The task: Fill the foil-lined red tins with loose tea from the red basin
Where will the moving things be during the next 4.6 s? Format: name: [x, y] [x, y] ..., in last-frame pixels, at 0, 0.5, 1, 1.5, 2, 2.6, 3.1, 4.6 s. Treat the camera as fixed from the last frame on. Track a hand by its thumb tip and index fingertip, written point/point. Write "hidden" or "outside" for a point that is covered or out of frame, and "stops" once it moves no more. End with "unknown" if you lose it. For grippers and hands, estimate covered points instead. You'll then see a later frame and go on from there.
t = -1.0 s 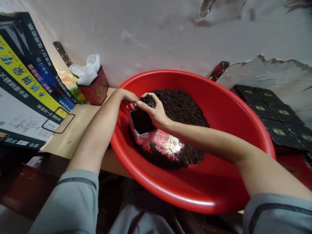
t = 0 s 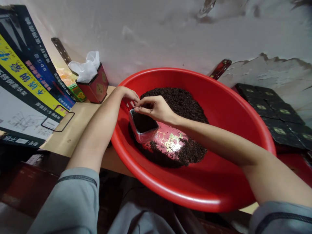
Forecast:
left hand: [140, 108]/[141, 108] [146, 92]/[146, 90] [143, 125]/[144, 122] [143, 123]/[144, 124] [136, 120]/[138, 125] [144, 117]/[145, 118] [148, 127]/[141, 123] [137, 116]/[144, 122]
right hand: [132, 110]/[135, 110] [168, 122]/[171, 123] [173, 128]/[173, 127] [176, 127]/[172, 128] [172, 130]/[174, 129] [175, 137]/[179, 138] [175, 138]/[177, 138] [175, 137]/[173, 136]

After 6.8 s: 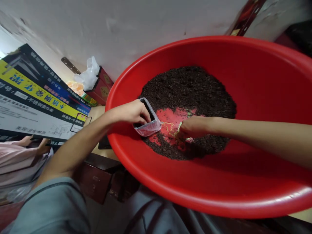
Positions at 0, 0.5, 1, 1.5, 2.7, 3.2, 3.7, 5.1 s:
left hand: [143, 122]/[149, 126] [138, 114]/[146, 113] [135, 116]/[145, 118] [135, 113]/[147, 116] [134, 112]/[135, 116] [130, 112]/[136, 113] [137, 112]/[145, 115] [142, 69]/[141, 90]
right hand: [183, 134]/[186, 137] [180, 135]/[186, 134] [181, 135]/[186, 136] [182, 134]/[186, 137] [183, 134]/[186, 136] [179, 134]/[183, 135] [181, 135]/[187, 136] [159, 108]/[160, 103]

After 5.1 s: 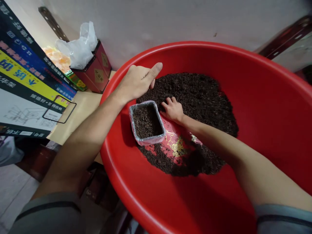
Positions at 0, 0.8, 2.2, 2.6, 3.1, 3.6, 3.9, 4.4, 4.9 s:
left hand: [162, 62]/[152, 90] [149, 64]/[143, 85] [148, 67]/[143, 83] [155, 63]/[149, 80] [167, 71]/[157, 86] [154, 78]/[150, 87] [148, 78]/[146, 85] [146, 78]/[145, 82] [145, 77]/[145, 82]
right hand: [160, 110]/[161, 105] [171, 75]/[169, 85] [164, 73]/[159, 95] [167, 118]/[169, 106] [164, 108]/[168, 103] [168, 105]/[169, 101] [174, 80]/[174, 86] [142, 86]/[147, 91] [136, 98]/[148, 106]

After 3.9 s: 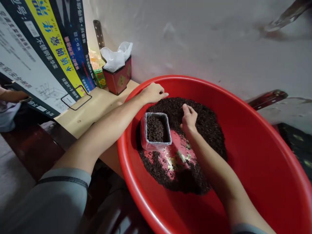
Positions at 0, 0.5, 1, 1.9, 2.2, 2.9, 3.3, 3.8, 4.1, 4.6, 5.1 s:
left hand: [166, 95]/[162, 100] [164, 94]/[162, 97] [163, 94]/[161, 97] [164, 97]/[163, 99] [163, 98]/[163, 100] [162, 98]/[162, 99] [162, 98]/[162, 100] [162, 99]/[162, 101] [162, 99]/[162, 101] [161, 100]/[162, 101] [171, 99]/[154, 108]
right hand: [185, 103]/[183, 107] [168, 100]/[167, 105] [164, 107]/[166, 116] [169, 124]/[173, 120] [170, 123]/[172, 125] [186, 92]/[174, 109] [175, 101]/[169, 116] [169, 106]/[170, 118] [168, 105]/[166, 113] [172, 100]/[164, 119] [200, 135]/[191, 134]

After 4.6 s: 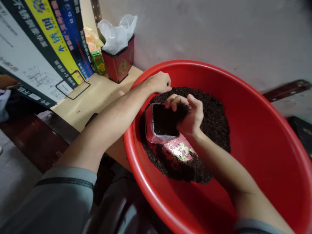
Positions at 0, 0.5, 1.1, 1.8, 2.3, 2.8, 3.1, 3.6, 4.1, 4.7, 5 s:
foil-lined red tin: [162, 123] [162, 123] [161, 127] [182, 129] [184, 130] [184, 130] [184, 130] [182, 129] stops
left hand: [166, 89]/[167, 91] [179, 87]/[158, 98] [175, 124]/[176, 96] [166, 144]/[189, 126] [183, 135]/[193, 125] [172, 152]/[212, 127] [187, 148]/[212, 126] [205, 116]/[229, 103] [213, 110]/[206, 96] [215, 82]/[198, 86] [207, 77]/[201, 80]
right hand: [188, 87]/[173, 110] [207, 127]/[197, 126] [191, 136]/[183, 134] [196, 139]/[199, 141] [195, 142]/[198, 143] [186, 137]/[195, 139] unknown

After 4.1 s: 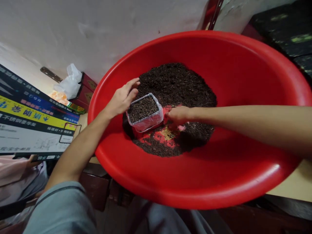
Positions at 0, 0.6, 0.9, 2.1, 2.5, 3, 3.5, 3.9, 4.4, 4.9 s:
left hand: [138, 90]/[141, 79] [119, 75]/[127, 80] [119, 73]/[126, 73] [127, 93]/[132, 91] [128, 92]/[132, 91] [128, 94]/[133, 91] [148, 92]/[149, 85] [157, 101]/[155, 89] unknown
right hand: [171, 127]/[170, 122] [163, 159]/[152, 157] [152, 155]/[148, 153] [131, 112]/[131, 111] [125, 112]/[134, 110] [115, 105]/[128, 105] [153, 79]/[155, 78] [169, 80]/[178, 79] [144, 66]/[141, 93] [174, 111]/[182, 107]

